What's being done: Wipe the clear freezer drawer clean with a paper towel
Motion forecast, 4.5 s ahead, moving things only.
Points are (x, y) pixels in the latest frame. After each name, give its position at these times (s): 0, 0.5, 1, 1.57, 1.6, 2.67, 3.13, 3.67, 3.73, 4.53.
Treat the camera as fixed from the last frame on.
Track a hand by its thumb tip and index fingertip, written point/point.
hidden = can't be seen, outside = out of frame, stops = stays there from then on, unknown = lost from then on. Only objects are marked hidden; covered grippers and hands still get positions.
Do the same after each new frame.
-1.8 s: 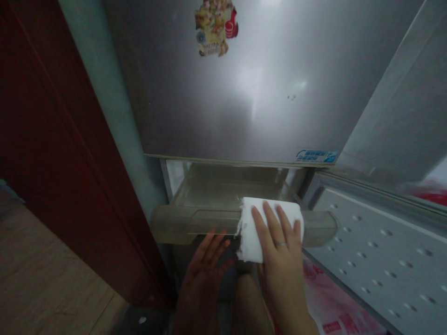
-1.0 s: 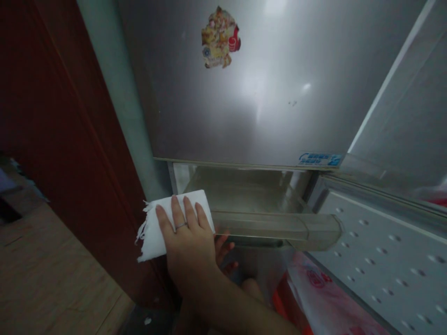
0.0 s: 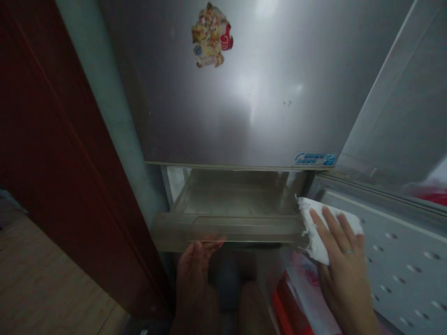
folded white paper towel: (330, 229) (260, 233) (180, 227) (221, 230) (230, 231) (252, 231) (164, 229) (233, 232) (250, 232) (313, 236)
left hand: (202, 241)/(214, 242) (201, 233)/(215, 240) (214, 207)/(216, 195) (217, 229)/(220, 223) (216, 233)/(218, 228) (212, 247)/(211, 232) unknown
right hand: (323, 251)/(313, 214) (265, 247)/(242, 213) (162, 238)/(158, 212) (213, 238)/(201, 214) (225, 237)/(210, 214) (250, 239)/(235, 212) (149, 235)/(144, 213) (225, 237)/(211, 215) (244, 238)/(228, 216) (323, 249)/(306, 222)

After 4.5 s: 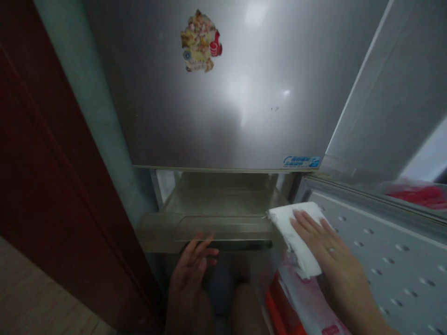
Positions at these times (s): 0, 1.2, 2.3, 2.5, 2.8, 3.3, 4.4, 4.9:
folded white paper towel: (300, 235) (193, 232) (231, 237) (189, 237) (152, 234) (237, 239) (212, 236) (155, 233)
left hand: (203, 254)/(199, 235) (208, 258)/(206, 248) (202, 254)/(199, 236) unknown
right hand: (310, 248)/(294, 223) (187, 235)/(182, 223) (231, 244)/(217, 220) (179, 243)/(173, 220) (138, 242)/(134, 220) (236, 247)/(218, 224) (205, 242)/(195, 220) (143, 241)/(136, 220)

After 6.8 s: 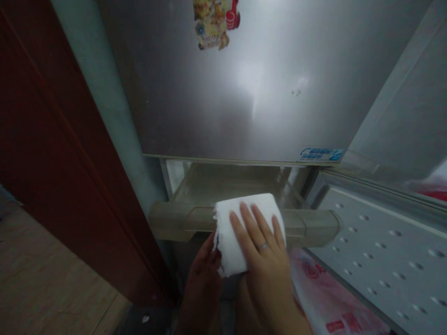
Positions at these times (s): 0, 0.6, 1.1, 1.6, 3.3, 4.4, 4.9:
folded white paper towel: (249, 232) (167, 227) (265, 234) (327, 232) (269, 233) (213, 227) (176, 229)
right hand: (247, 242)/(232, 215) (153, 239)/(146, 215) (267, 243)/(248, 220) (323, 250)/(316, 218) (267, 240)/(251, 217) (200, 235)/(192, 210) (164, 236)/(159, 216)

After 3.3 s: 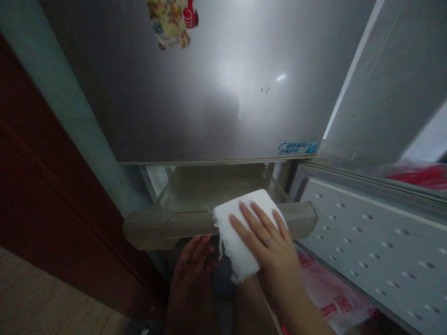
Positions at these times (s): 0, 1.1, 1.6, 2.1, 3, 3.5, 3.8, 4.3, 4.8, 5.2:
folded white paper towel: (249, 232) (191, 232) (153, 239) (260, 231) (223, 235) (140, 238) (193, 237) (306, 224) (267, 250) (231, 273)
right hand: (248, 239)/(231, 218) (177, 242)/(169, 217) (139, 248)/(133, 227) (260, 239)/(241, 217) (218, 241)/(202, 221) (125, 247)/(120, 226) (185, 244)/(172, 224) (309, 235)/(294, 211) unknown

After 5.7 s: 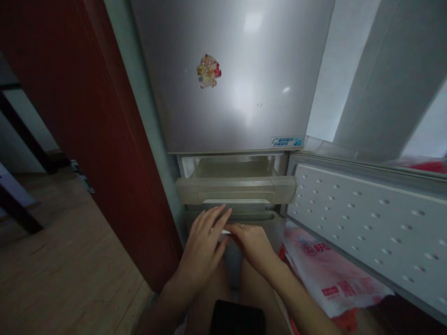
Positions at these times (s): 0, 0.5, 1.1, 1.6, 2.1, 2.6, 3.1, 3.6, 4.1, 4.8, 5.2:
folded white paper towel: (226, 233) (230, 260) (183, 200) (187, 199) (247, 200) (285, 196) (231, 202) (190, 201) (257, 197) (271, 201) (204, 203)
left hand: (222, 236)/(230, 213) (230, 248)/(242, 243) (185, 214)/(184, 195) (197, 205)/(189, 188) (246, 208)/(258, 193) (287, 206)/(299, 196) (233, 209)/(246, 200) (192, 207)/(204, 201) (257, 205)/(272, 199) (273, 211)/(286, 205) (201, 208)/(218, 205)
right hand: (230, 235)/(221, 231) (233, 250)/(227, 242) (287, 195)/(296, 179) (288, 196)/(289, 181) (302, 196)/(295, 184) (322, 205)/(304, 200) (309, 204)/(296, 198) (305, 205)/(296, 198) (310, 205)/(297, 198) stops

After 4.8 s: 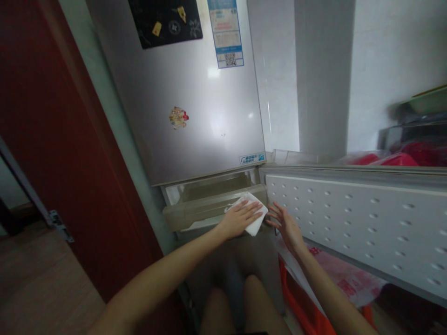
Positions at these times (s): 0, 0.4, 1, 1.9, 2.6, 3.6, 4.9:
folded white paper towel: (248, 212) (188, 228) (205, 219) (253, 211) (178, 229) (260, 204) (178, 229)
left hand: (251, 221)/(262, 213) (187, 233)/(202, 227) (204, 227)/(219, 221) (256, 219)/(266, 212) (181, 237)/(194, 228) (264, 213)/(273, 207) (179, 236)/(191, 225)
right hand: (283, 209)/(274, 204) (281, 209)/(272, 204) (279, 210)/(271, 206) (285, 209)/(274, 206) (270, 191)/(265, 184) (271, 185)/(262, 186) (262, 194)/(257, 186)

